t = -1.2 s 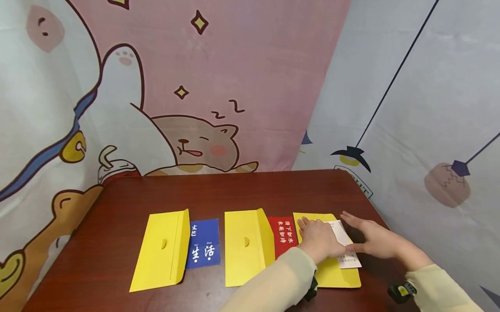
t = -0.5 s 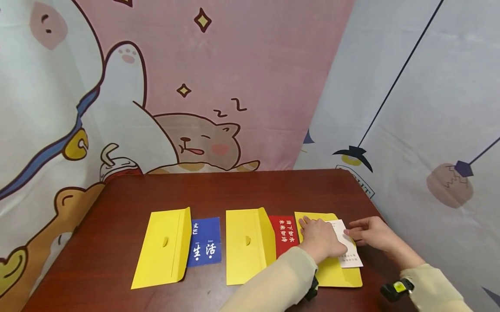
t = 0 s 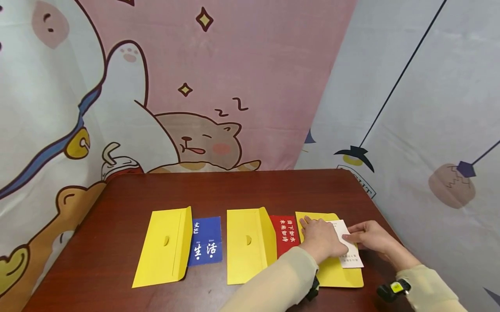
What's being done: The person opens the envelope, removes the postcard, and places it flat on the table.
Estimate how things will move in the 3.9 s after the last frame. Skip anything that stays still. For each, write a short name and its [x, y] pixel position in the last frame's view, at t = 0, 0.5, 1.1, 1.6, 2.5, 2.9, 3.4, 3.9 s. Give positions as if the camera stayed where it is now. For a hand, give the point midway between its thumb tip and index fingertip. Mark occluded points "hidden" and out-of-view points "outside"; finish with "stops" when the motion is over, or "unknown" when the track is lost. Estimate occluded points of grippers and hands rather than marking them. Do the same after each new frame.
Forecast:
white postcard with gold lettering: [347, 243] [349, 244] [353, 245] [360, 243] [370, 239] [374, 237] [372, 240] [369, 241]
right hand: [350, 235] [353, 235] [361, 235] [371, 233] [384, 230] [387, 228] [385, 231] [384, 235]

